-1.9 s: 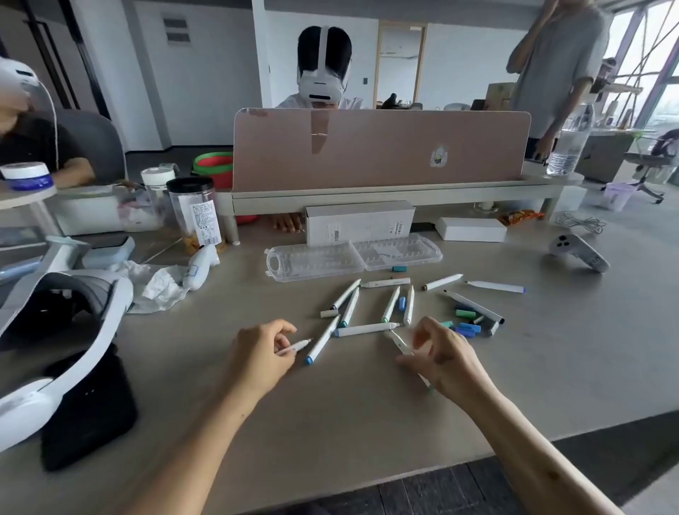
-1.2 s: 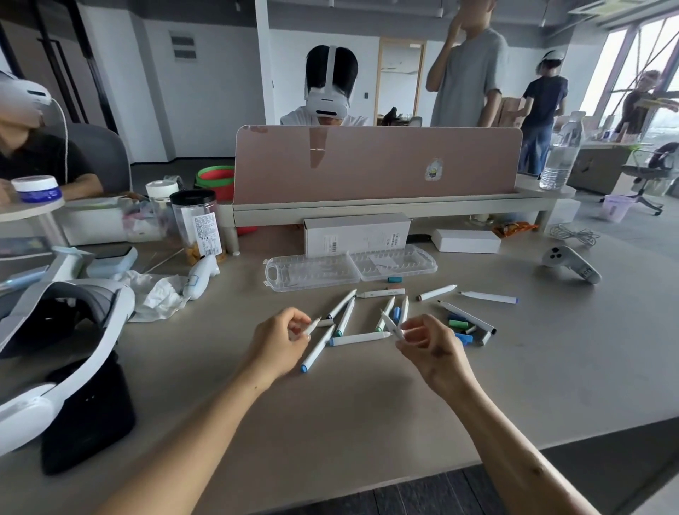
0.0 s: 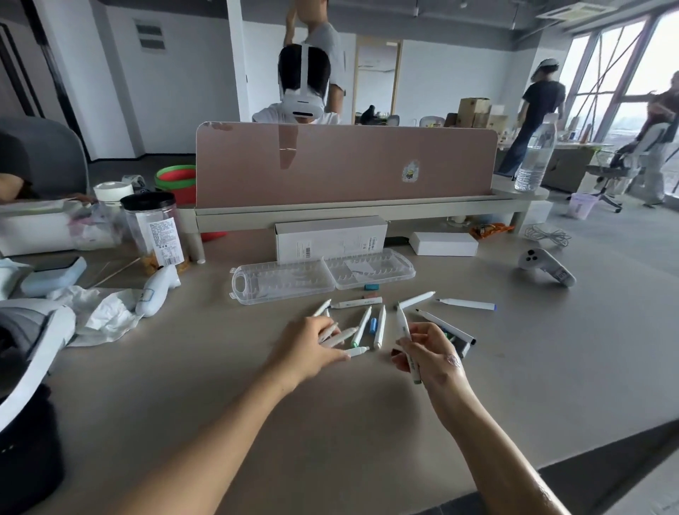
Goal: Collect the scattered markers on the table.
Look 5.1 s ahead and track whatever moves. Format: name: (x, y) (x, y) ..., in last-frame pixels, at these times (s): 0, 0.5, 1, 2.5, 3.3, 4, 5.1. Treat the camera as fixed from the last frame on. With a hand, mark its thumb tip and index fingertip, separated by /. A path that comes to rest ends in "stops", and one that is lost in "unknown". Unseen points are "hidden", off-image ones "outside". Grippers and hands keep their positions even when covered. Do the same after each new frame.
bunch of white markers: (334, 337) (346, 345) (363, 305) (302, 286) (304, 297) (318, 307) (324, 290)
bunch of white markers: (408, 342) (432, 340) (452, 304) (455, 281) (388, 285) (394, 287) (378, 311)
white marker: (380, 326) (380, 326) (380, 326) (380, 326) (380, 326) (380, 326) (368, 309)
left hand: (350, 355)/(333, 342) (355, 351)/(341, 339) (381, 310)/(375, 299) (325, 295)/(315, 289) (311, 318)/(302, 312) (333, 329)/(315, 321) (334, 300)/(338, 296)
right hand: (401, 340)/(402, 332) (429, 342)/(428, 335) (444, 316)/(449, 308) (439, 296)/(446, 296) (370, 291)/(391, 303) (378, 290)/(393, 297) (373, 325)/(390, 323)

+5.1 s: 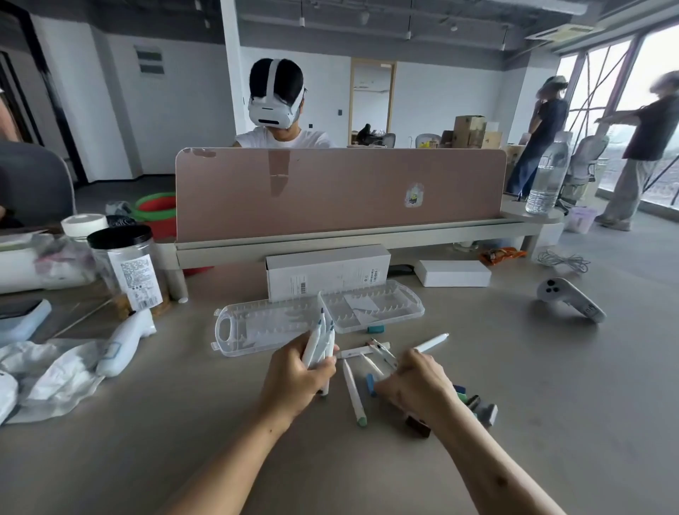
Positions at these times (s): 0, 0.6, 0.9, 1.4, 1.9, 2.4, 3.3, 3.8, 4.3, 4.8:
bunch of white markers: (320, 345) (481, 351) (533, 377) (533, 392) (532, 408) stops
bunch of white markers: (384, 358) (531, 328) (571, 370) (545, 377) (551, 376) (577, 390) stops
white marker with green end: (353, 392) (353, 392) (353, 392) (353, 392) (353, 392) (353, 392) (330, 364) (320, 346) (312, 340) (410, 362)
white marker with brown end: (361, 350) (361, 350) (361, 350) (361, 350) (361, 350) (361, 350) (361, 350) (361, 350) (347, 351) (464, 339)
white marker with dark brown end: (430, 344) (430, 344) (430, 344) (430, 344) (430, 344) (430, 344) (427, 344) (392, 331) (356, 342) (462, 331)
left hand: (332, 357)/(336, 352) (502, 343)/(496, 346) (561, 380)/(534, 382) (547, 397)/(482, 349) (524, 381)/(489, 338) (392, 338)/(386, 326) (325, 373)/(326, 335) (318, 361)/(311, 323) (311, 355)/(303, 322) (405, 350)/(391, 321)
right hand: (379, 384)/(399, 381) (532, 347)/(548, 355) (569, 397)/(602, 406) (563, 388)/(569, 365) (569, 385)/(572, 367) (459, 347)/(462, 342) (416, 345)/(432, 335) (394, 338)/(392, 332) (361, 346)/(366, 341) (463, 348)/(473, 357)

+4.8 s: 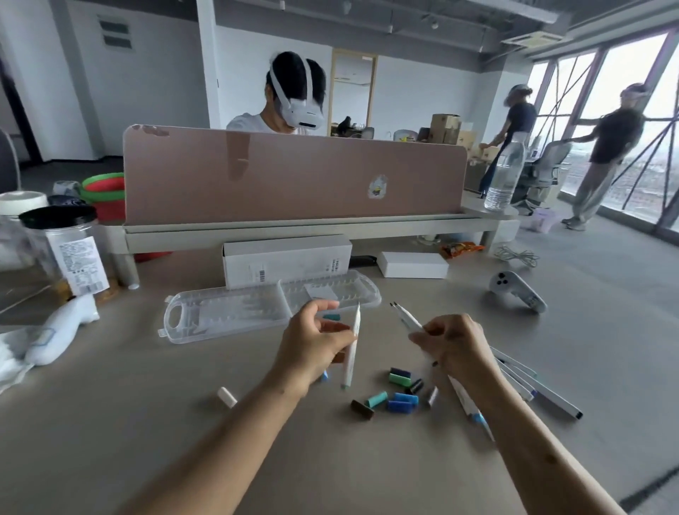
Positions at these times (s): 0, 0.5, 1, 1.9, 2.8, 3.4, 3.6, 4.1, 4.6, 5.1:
white marker with green end: (352, 346) (458, 394) (482, 397) (474, 393) stops
white marker with brown end: (412, 326) (476, 373) (478, 370) hidden hidden hidden hidden hidden hidden hidden
white marker with dark brown end: (408, 317) (482, 362) (490, 365) hidden hidden hidden hidden hidden hidden hidden
white marker cap: (227, 397) (227, 397) (227, 397) hidden (272, 372) hidden hidden hidden (348, 379) (371, 327)
light blue marker cap: (325, 376) (325, 376) (325, 376) (325, 376) (343, 352) (409, 400) (409, 399) (409, 400) (406, 403) hidden
blue marker caps: (402, 402) (402, 402) (402, 402) (402, 402) (402, 402) (398, 406) (396, 407) (396, 407) (397, 411) (430, 347)
dark brown marker cap: (362, 409) (362, 409) (362, 409) (362, 409) (362, 409) (363, 408) (368, 402) (372, 389) (362, 391) (386, 335)
left hand: (352, 336)/(340, 307) (466, 384)/(435, 343) (462, 372)/(437, 337) (280, 375)/(284, 362) (289, 376)/(287, 367) (377, 421)/(378, 402) (381, 411)/(375, 399) (389, 398)/(375, 387) (379, 403)/(368, 393) (401, 342)/(391, 340)
right hand: (410, 334)/(418, 343) (488, 378)/(511, 391) (497, 373)/(505, 374) (354, 405)/(353, 396) (342, 358)/(337, 344) (407, 411)/(403, 394) (400, 411)/(400, 391) (399, 410)/(398, 390) (402, 417)/(403, 394) (433, 351)/(438, 346)

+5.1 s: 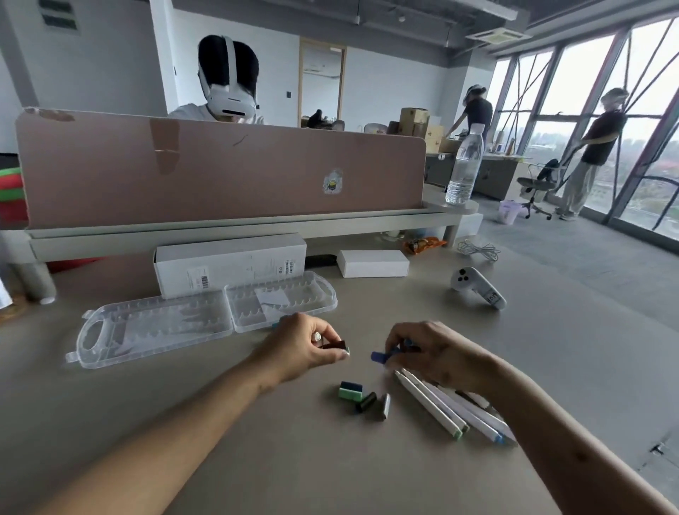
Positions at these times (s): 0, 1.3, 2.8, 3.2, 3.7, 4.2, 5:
white marker cap: (317, 338) hidden hidden (377, 342) (377, 342) (377, 342) hidden
blue marker caps: (381, 357) (410, 337) stops
dark brown marker cap: (334, 345) hidden hidden (386, 358) (386, 358) (386, 358) hidden
teal marker cap: hidden (283, 324) (282, 327) (357, 339) (378, 329) (377, 329) hidden
green and navy marker caps: (350, 392) (350, 392) (384, 346) (410, 316) (409, 323) stops
black marker cap: (366, 401) (366, 401) (366, 401) (366, 401) (366, 401) (368, 404) (381, 336)
left hand: (349, 353)/(339, 350) (291, 343)/(287, 328) (292, 334)/(288, 331) (360, 336)/(356, 334) (373, 323)/(378, 304) (373, 405)/(366, 382) (388, 354)/(389, 345)
right hand: (384, 362)/(389, 355) (340, 371)/(344, 361) (374, 340)/(370, 334) (408, 321)/(408, 315) (412, 351)/(406, 343) (392, 406)/(379, 379) (419, 339)/(421, 334)

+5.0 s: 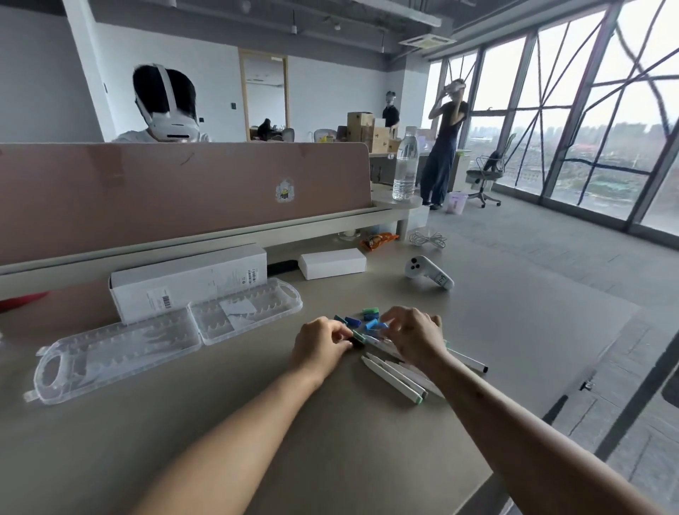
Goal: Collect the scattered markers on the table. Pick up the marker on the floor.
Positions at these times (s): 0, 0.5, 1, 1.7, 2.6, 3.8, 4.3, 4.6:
black marker cap: (345, 327) (352, 354) hidden hidden hidden hidden hidden hidden
left hand: (353, 343)/(353, 334) (366, 359)/(368, 321) outside outside outside outside outside outside
right hand: (379, 325)/(380, 320) (455, 355)/(452, 340) outside outside outside outside outside outside

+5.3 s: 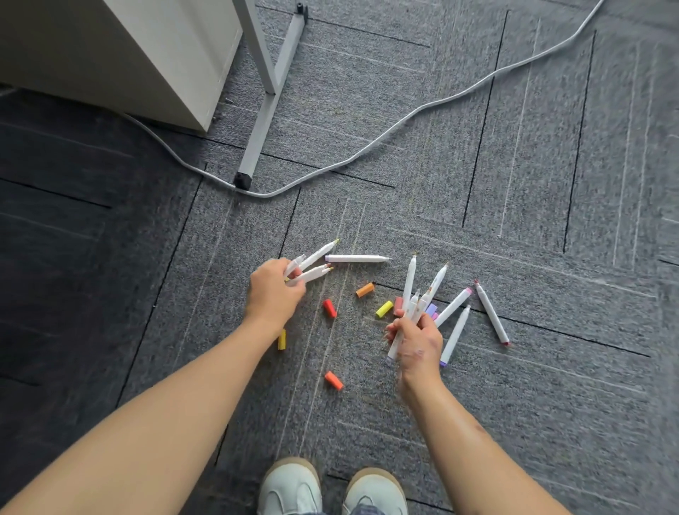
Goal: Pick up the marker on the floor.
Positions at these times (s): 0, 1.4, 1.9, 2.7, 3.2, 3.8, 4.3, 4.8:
bunch of white markers: (304, 267) (335, 240) (352, 253) (401, 269) (410, 261) (410, 269) (390, 306) (359, 312)
bunch of white markers: (412, 316) (437, 299) (445, 281) (485, 305) (502, 306) (480, 326) (469, 327) (437, 315)
white marker with yellow end: (317, 255) (341, 239) hidden hidden hidden hidden hidden hidden
white marker with lavender end: (455, 336) (455, 336) (455, 336) (455, 336) (455, 336) (455, 336) (468, 327) hidden
left hand: (298, 278)/(297, 276) (331, 257)/(326, 252) (352, 264)/(335, 260) (416, 282)/(409, 279) (417, 279)/(400, 272) (411, 289)/(400, 283) (422, 315)/(408, 309) (387, 318)/(372, 320)
right hand: (395, 321)/(395, 305) (411, 303)/(415, 308) (427, 282)/(441, 289) (469, 310)/(469, 320) (482, 311)/(497, 321) (460, 330)/(471, 337) (461, 338)/(473, 340) (446, 324)/(438, 306)

